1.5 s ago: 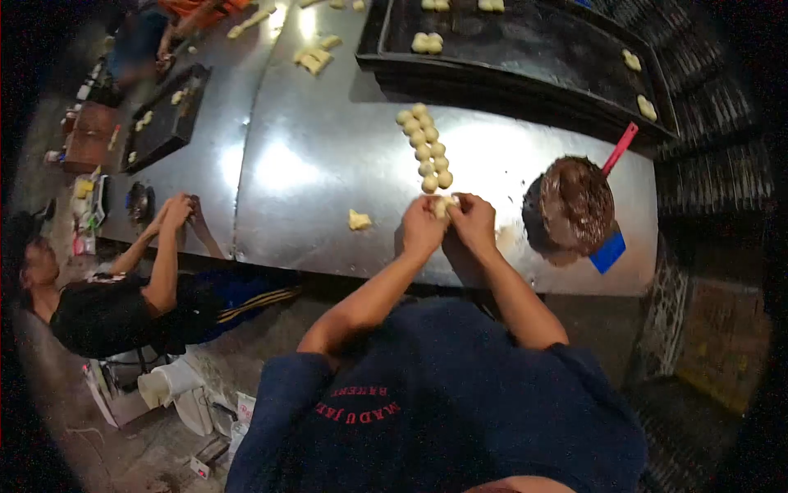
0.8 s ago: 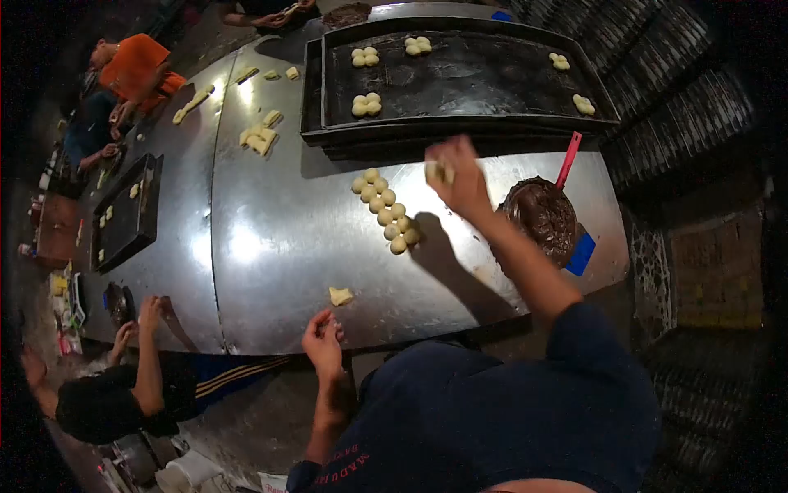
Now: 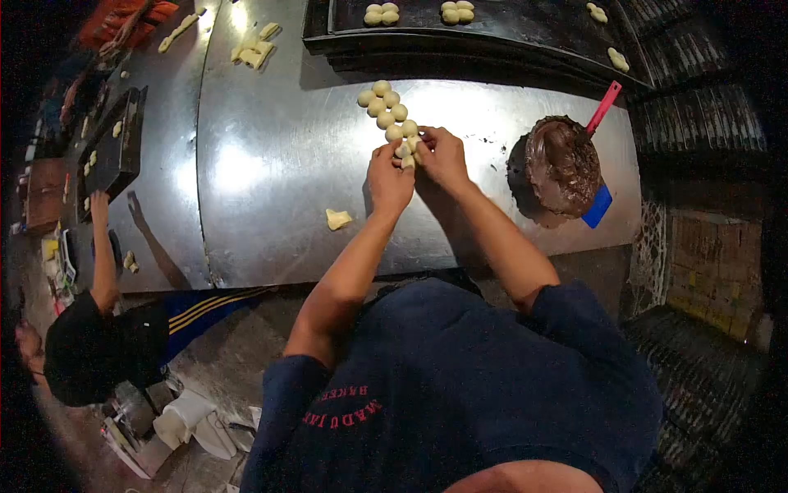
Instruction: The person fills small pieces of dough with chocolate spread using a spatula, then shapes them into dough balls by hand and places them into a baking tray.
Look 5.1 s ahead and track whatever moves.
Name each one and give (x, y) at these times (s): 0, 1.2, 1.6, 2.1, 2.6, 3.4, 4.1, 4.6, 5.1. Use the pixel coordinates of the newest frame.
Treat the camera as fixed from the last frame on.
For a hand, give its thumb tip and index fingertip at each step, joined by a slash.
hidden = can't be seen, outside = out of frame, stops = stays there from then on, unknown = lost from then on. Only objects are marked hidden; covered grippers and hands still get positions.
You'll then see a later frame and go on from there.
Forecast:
cluster of four dough balls: (408, 150) (512, 12) (516, 17) stops
cluster of four dough balls: (395, 122) (395, 122) (395, 122) (406, 148) (564, 22) (563, 29) stops
cluster of four dough balls: (378, 97) (378, 97) (378, 97) (378, 97) (378, 97) (378, 97) (447, 75) (598, 37) (596, 4)
left hand: (409, 165)/(401, 148) (388, 194)/(386, 181) (384, 156)/(376, 136) (378, 169)/(371, 154) (392, 176)/(393, 162) (390, 177)/(386, 164) (391, 180)/(388, 165) (392, 173)/(393, 161) (393, 173)/(391, 161)
right hand: (420, 143)/(421, 132) (509, 8)/(513, 0) (418, 101)/(414, 87) (397, 154)/(406, 136) (555, 22)/(560, 12) (399, 60)/(407, 40) (443, 76)/(437, 53) (596, 32)/(600, 29) outside

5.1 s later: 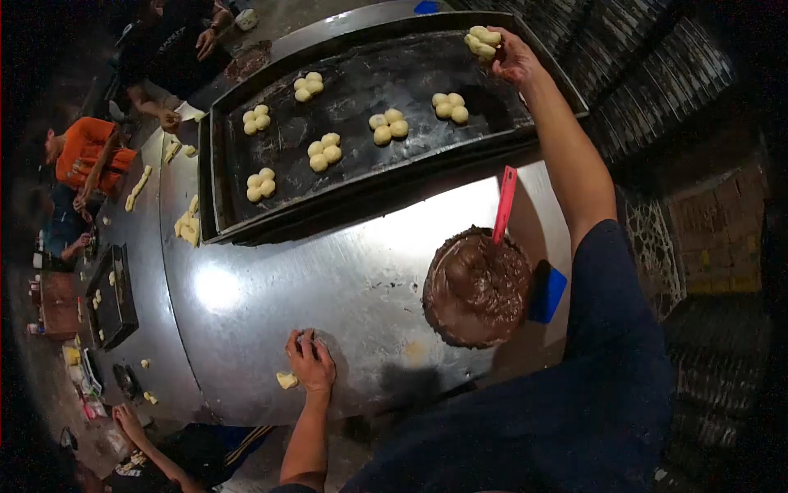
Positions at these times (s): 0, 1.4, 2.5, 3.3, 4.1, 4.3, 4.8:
cluster of four dough balls: (483, 43) (454, 49) stops
small dough piece: (286, 380) (286, 380) hidden (426, 331) (298, 341) (315, 365) hidden
left hand: (314, 342)/(310, 332) (316, 349)/(308, 338) (320, 456)/(353, 430) (384, 329)/(400, 323) (257, 407)/(267, 391) (282, 410)/(282, 387) (196, 246)/(195, 250)
right hand: (491, 25)/(479, 28) (338, 397)/(281, 398) (335, 487)/(339, 465) (442, 363)/(427, 361) (301, 442)/(282, 444) (289, 417)/(269, 405) (324, 327)/(317, 318)

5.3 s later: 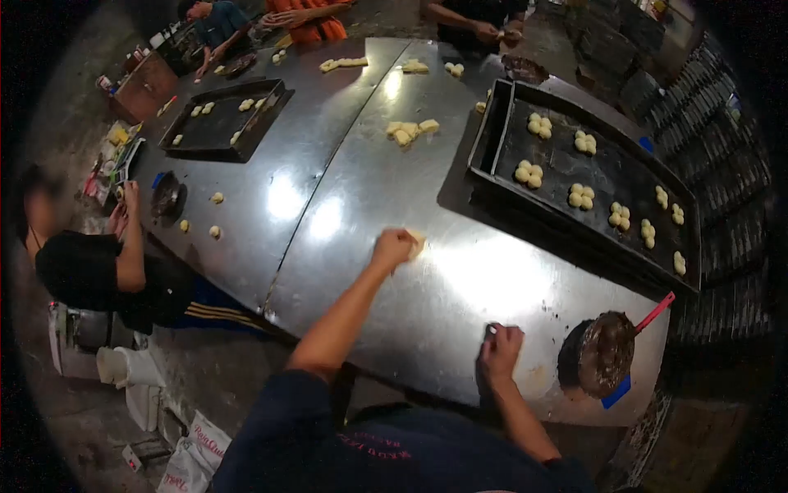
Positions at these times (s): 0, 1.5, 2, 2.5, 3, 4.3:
small dough piece: (414, 244) (402, 312) (397, 329) (484, 354) (547, 394) (526, 338)
small dough piece: hidden hidden (588, 259) (459, 222) stops
left hand: (409, 241)/(412, 241) (418, 325)/(412, 322) (403, 330)/(398, 325) (481, 350)/(480, 340) (550, 341)/(553, 370) (531, 333)/(532, 317)
right hand: (489, 336)/(493, 326) (436, 313)/(438, 287) (639, 284)/(630, 291) (503, 339)/(504, 345) (571, 393)/(562, 387) (551, 374)/(552, 367)

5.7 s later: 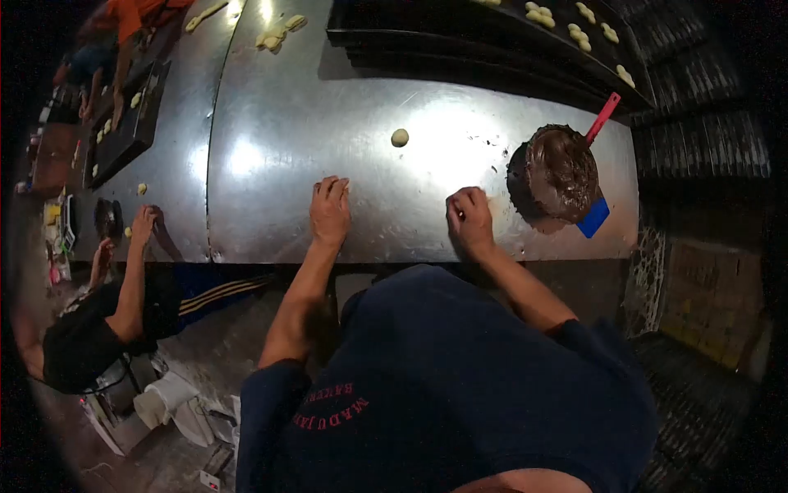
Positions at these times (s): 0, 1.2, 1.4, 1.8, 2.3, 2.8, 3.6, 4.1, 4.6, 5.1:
small dough piece: hidden (548, 191) (534, 204) (471, 156) (417, 141) (420, 140) (424, 140) (406, 116) stops
small dough piece: hidden hidden hidden hidden (266, 44) (266, 44) (341, 168) (451, 159) (541, 204) (497, 186)
left hand: (346, 190)/(344, 178) (496, 156)/(510, 178) (510, 154)/(512, 168) (465, 139)/(474, 146) (407, 134)/(414, 122) (274, 60)/(272, 58) (349, 185)/(341, 166) (446, 162)/(441, 156) (461, 161)/(480, 193) (477, 144)/(492, 168)
right hand: (450, 197)/(453, 195) (549, 215)/(552, 203) (545, 207)/(544, 200) (499, 154)/(505, 143) (437, 168)/(426, 152) (441, 172)/(436, 154) (421, 139)/(426, 131) (452, 136)/(451, 134) (532, 208)/(528, 200) (510, 171)/(500, 167)

